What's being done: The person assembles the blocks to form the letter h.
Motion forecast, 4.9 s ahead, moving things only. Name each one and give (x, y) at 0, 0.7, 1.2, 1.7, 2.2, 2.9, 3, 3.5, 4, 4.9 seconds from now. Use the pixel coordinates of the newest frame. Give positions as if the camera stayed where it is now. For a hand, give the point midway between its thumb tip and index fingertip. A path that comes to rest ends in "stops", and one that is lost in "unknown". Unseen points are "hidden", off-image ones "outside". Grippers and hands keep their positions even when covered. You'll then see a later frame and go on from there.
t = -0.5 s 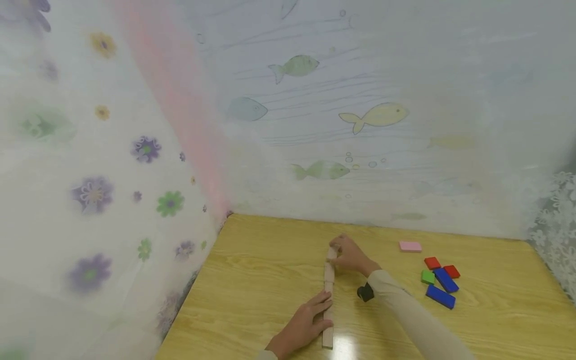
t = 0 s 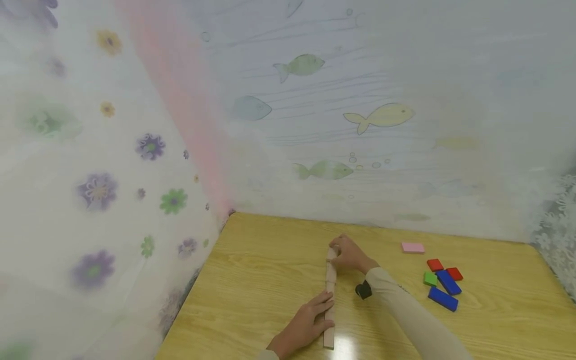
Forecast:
right hand: (327, 253) (329, 254) (330, 253) (334, 253) (344, 254) (361, 259) (364, 260) (378, 263) (394, 269) (432, 294)

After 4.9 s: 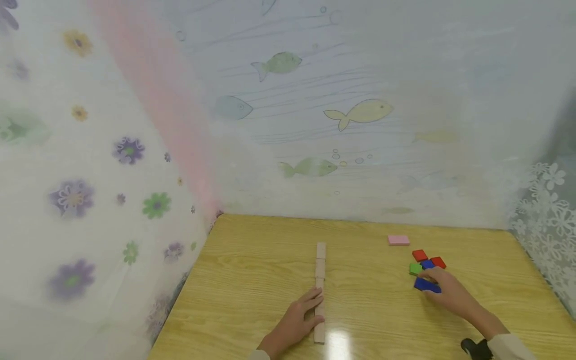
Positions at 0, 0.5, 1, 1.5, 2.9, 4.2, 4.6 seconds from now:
long blue block: (428, 286) (427, 290) (427, 299) (426, 301) (407, 306) (385, 325) (379, 329)
right hand: (417, 285) (420, 292) (415, 299) (416, 302) (398, 306) (378, 325) (372, 329)

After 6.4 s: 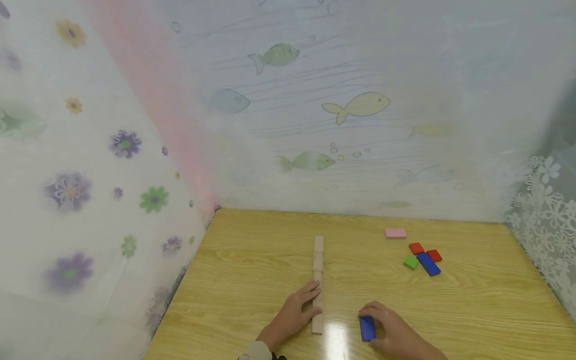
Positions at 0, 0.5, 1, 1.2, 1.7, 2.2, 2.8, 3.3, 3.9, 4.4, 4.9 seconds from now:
right hand: (358, 328) (358, 328) (358, 328) (359, 327) (361, 322) (387, 288) (405, 275) (417, 267) (419, 264) (421, 270) (422, 272)

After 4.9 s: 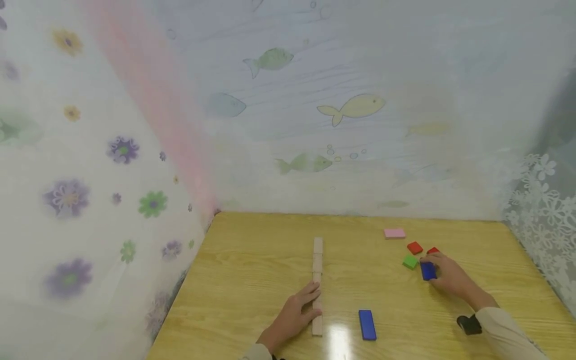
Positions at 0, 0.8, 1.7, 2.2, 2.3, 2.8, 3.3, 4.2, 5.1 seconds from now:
long blue block: (428, 270) (427, 277) (403, 274) (390, 279) (389, 279) (380, 282) (374, 284) (366, 292) (364, 295)
right hand: (421, 271) (419, 279) (397, 274) (385, 279) (383, 280) (373, 284) (368, 285) (359, 293) (358, 296)

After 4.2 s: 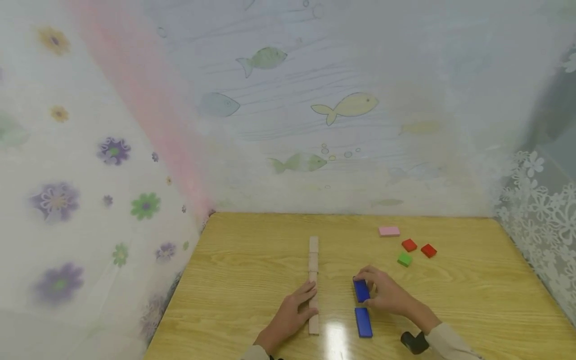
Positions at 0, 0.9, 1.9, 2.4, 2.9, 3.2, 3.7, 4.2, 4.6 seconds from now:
right hand: (355, 291) (353, 294) (347, 307) (346, 304) (347, 304) (347, 305) (349, 305) (348, 302) (348, 300)

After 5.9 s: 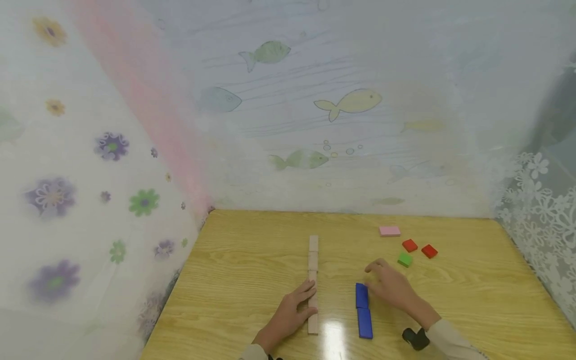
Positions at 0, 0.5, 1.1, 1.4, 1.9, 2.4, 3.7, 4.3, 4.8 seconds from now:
pink block: (390, 231) (390, 231) (390, 231) (390, 231) (389, 231) (387, 235) (380, 235) (371, 243) (358, 257)
right hand: (362, 277) (371, 265) (384, 243) (388, 235) (390, 235) (390, 235) (379, 236) (371, 245) (357, 258)

